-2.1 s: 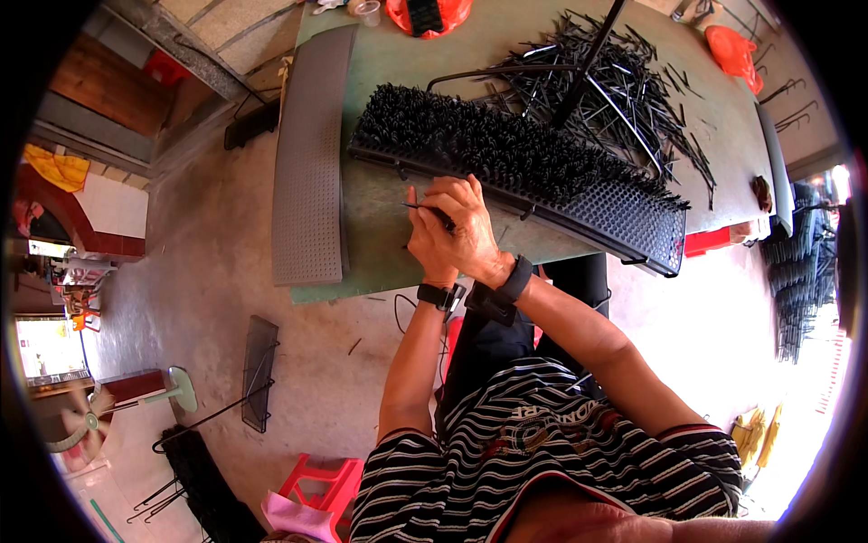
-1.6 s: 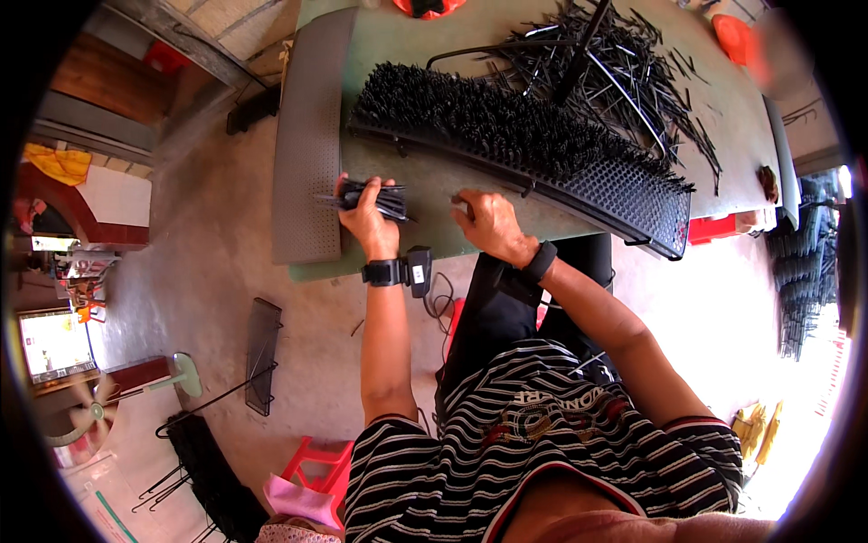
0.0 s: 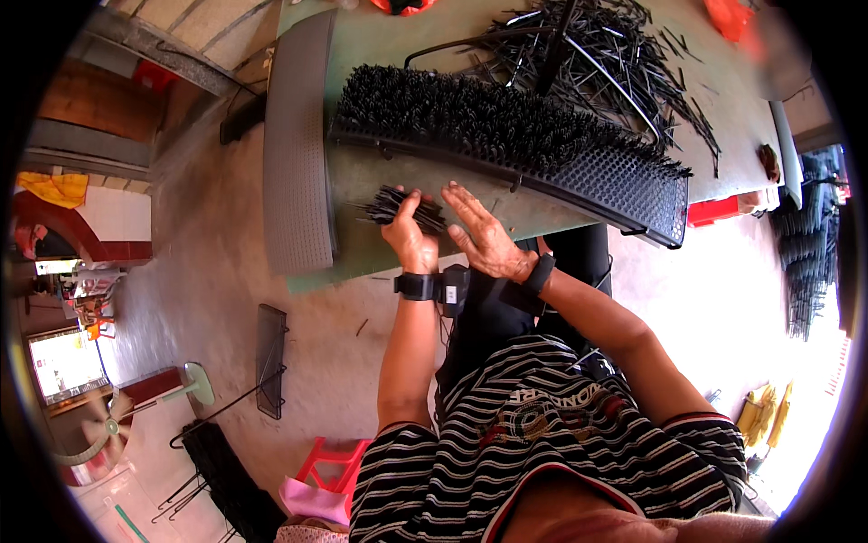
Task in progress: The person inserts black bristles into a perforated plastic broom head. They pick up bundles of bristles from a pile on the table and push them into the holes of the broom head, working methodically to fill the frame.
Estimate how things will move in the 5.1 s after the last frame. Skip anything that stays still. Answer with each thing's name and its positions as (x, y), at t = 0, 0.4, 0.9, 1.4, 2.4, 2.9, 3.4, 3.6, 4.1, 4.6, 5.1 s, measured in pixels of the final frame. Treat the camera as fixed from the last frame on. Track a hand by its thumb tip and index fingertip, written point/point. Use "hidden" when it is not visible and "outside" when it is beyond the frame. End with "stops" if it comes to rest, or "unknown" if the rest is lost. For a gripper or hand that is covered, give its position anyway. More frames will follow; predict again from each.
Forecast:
bundle of black bristles: (406, 210) (460, 202) (507, 226) (556, 244) (567, 203) (562, 194) (563, 206) (562, 208) (546, 211) (545, 211) (553, 210)
left hand: (418, 193)/(404, 186) (497, 205)/(478, 183) (533, 248)/(532, 226) (575, 271)/(574, 263) (596, 217)/(592, 206) (591, 212)/(585, 205) (590, 216)/(585, 214) (590, 221)/(583, 216) (573, 224)/(567, 219) (574, 220)/(566, 212) (581, 220)/(576, 207)
right hand: (452, 227)/(448, 190) (504, 184)/(464, 188) (544, 178)/(532, 168) (564, 168)/(563, 177) (623, 216)/(618, 206) (639, 164)/(636, 164) (632, 138)/(641, 131) (619, 139)/(624, 131) (604, 217)/(592, 203) (616, 139)/(617, 132) (585, 175)/(584, 183)

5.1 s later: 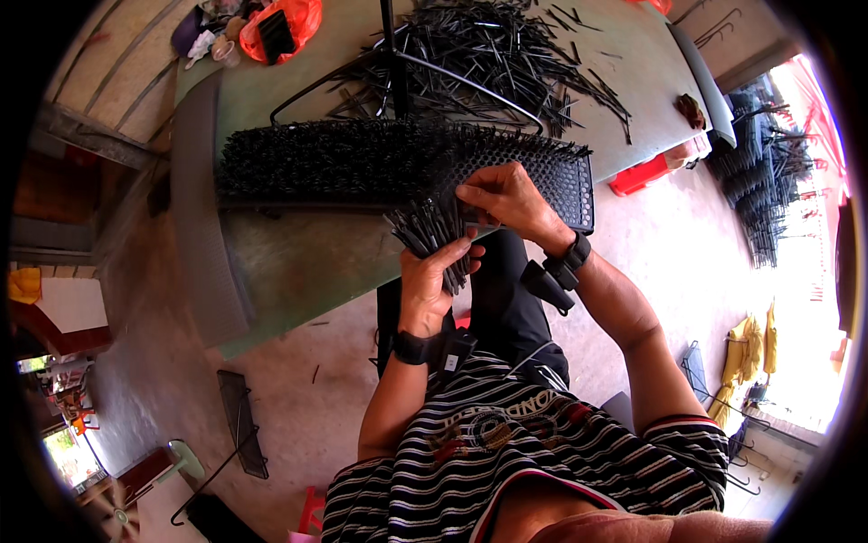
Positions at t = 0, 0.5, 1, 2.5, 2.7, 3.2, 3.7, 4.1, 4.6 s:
bundle of black bristles: (434, 235) (433, 235) (427, 235) (408, 236) (424, 233) (438, 233) (422, 235) (421, 238) (428, 235)
left hand: (465, 238)/(460, 225) (460, 233)/(455, 224) (454, 242)/(448, 229) (431, 220)/(420, 213) (449, 230)/(444, 220) (471, 240)/(463, 228) (454, 238)/(447, 231) (451, 239)/(444, 232) (463, 239)/(453, 229)
right hand: (462, 189)/(465, 196) (490, 181)/(484, 180) (480, 147)/(486, 133) (502, 213)/(503, 210) (488, 242)/(488, 222) (469, 211)/(473, 209) (483, 156)/(489, 140) (471, 153)/(470, 144) (478, 170)/(478, 168)

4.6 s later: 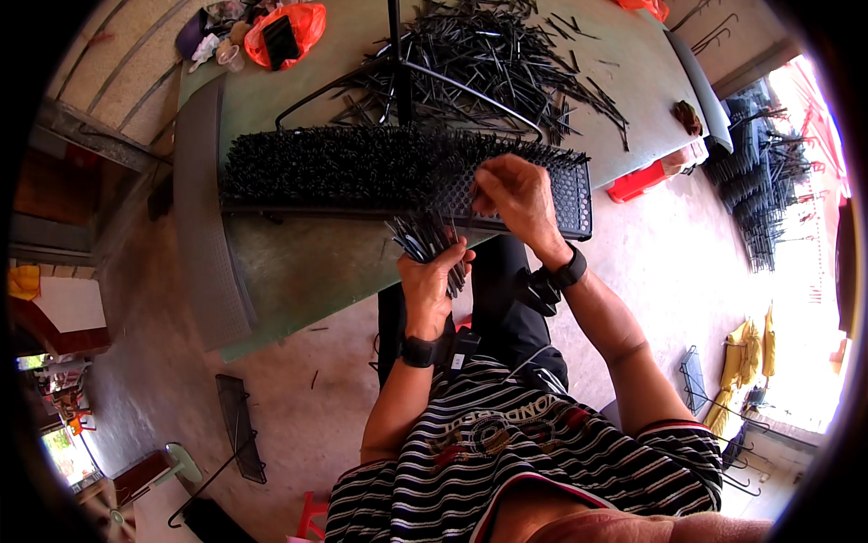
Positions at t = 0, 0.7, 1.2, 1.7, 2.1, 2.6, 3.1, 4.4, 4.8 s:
left hand: (464, 244)/(454, 234) (451, 242)/(440, 229) (457, 241)/(446, 228) (454, 240)/(445, 223) (465, 239)/(461, 225) (455, 229)/(452, 228) (455, 235)/(447, 232) (460, 249)/(448, 237) (464, 243)/(456, 235)
right hand: (479, 177)/(480, 174) (463, 170)/(466, 163) (477, 165)/(481, 149) (457, 186)/(461, 178) (466, 215)/(468, 217) (482, 262)/(467, 238) (495, 268)/(486, 258) (453, 223)/(458, 221) (458, 229)/(458, 215)

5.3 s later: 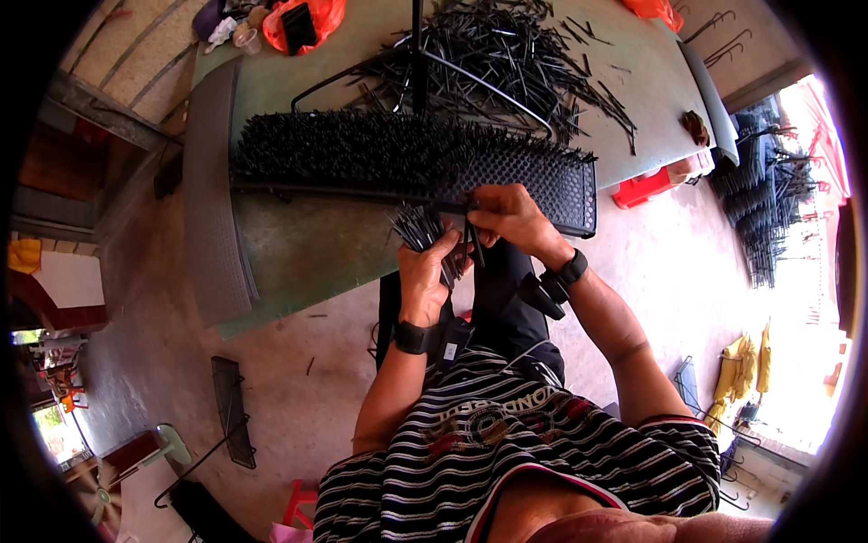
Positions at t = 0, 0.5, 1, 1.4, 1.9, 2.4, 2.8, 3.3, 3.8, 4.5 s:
bundle of black bristles: (425, 233) (430, 232) (413, 238) (408, 237) (418, 237) (416, 239) (453, 227) (452, 232) (458, 226) (448, 226)
left hand: (457, 229)/(450, 225) (463, 236)/(454, 227) (446, 242)/(439, 231) (440, 241)/(431, 230) (450, 240)/(444, 228) (448, 242)/(440, 229) (482, 236)/(476, 222) (479, 239)/(472, 223) (485, 232)/(480, 217) (475, 233)/(470, 218)
right hand: (472, 216)/(466, 204) (481, 216)/(475, 193) (477, 171)/(481, 147) (460, 178)/(456, 169) (476, 171)/(483, 158) (456, 190)/(455, 179) (509, 163)/(509, 155) (510, 138)/(515, 128) (496, 192)/(497, 192) (519, 146)/(514, 134)

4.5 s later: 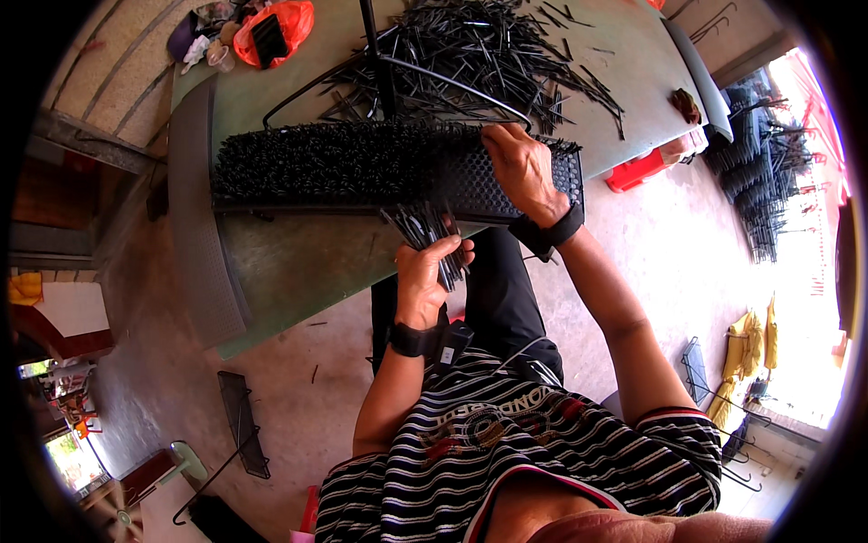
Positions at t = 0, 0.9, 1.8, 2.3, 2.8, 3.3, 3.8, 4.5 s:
right hand: (497, 143)/(490, 131) (509, 182)/(513, 164) (474, 218)/(472, 215) (471, 278)/(463, 249) (473, 196)/(469, 198) (481, 138)/(491, 134) (464, 197)/(466, 188) (496, 144)/(500, 135)

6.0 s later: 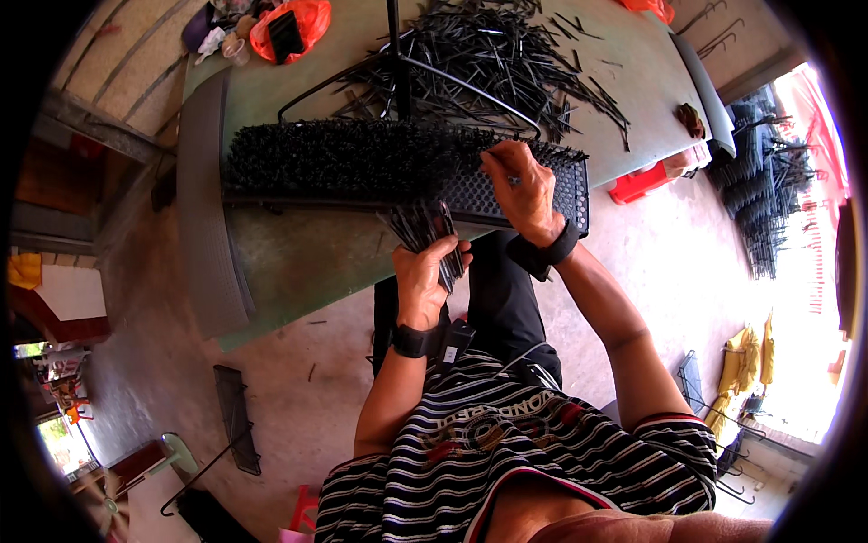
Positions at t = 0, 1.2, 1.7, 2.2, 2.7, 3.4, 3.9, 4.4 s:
right hand: (486, 158)/(494, 151) (487, 161)/(493, 150) (467, 177)/(469, 172) (481, 187)/(480, 179) (475, 163)/(478, 150) (464, 207)/(463, 209) (480, 169)/(481, 161) (455, 198)/(460, 194)

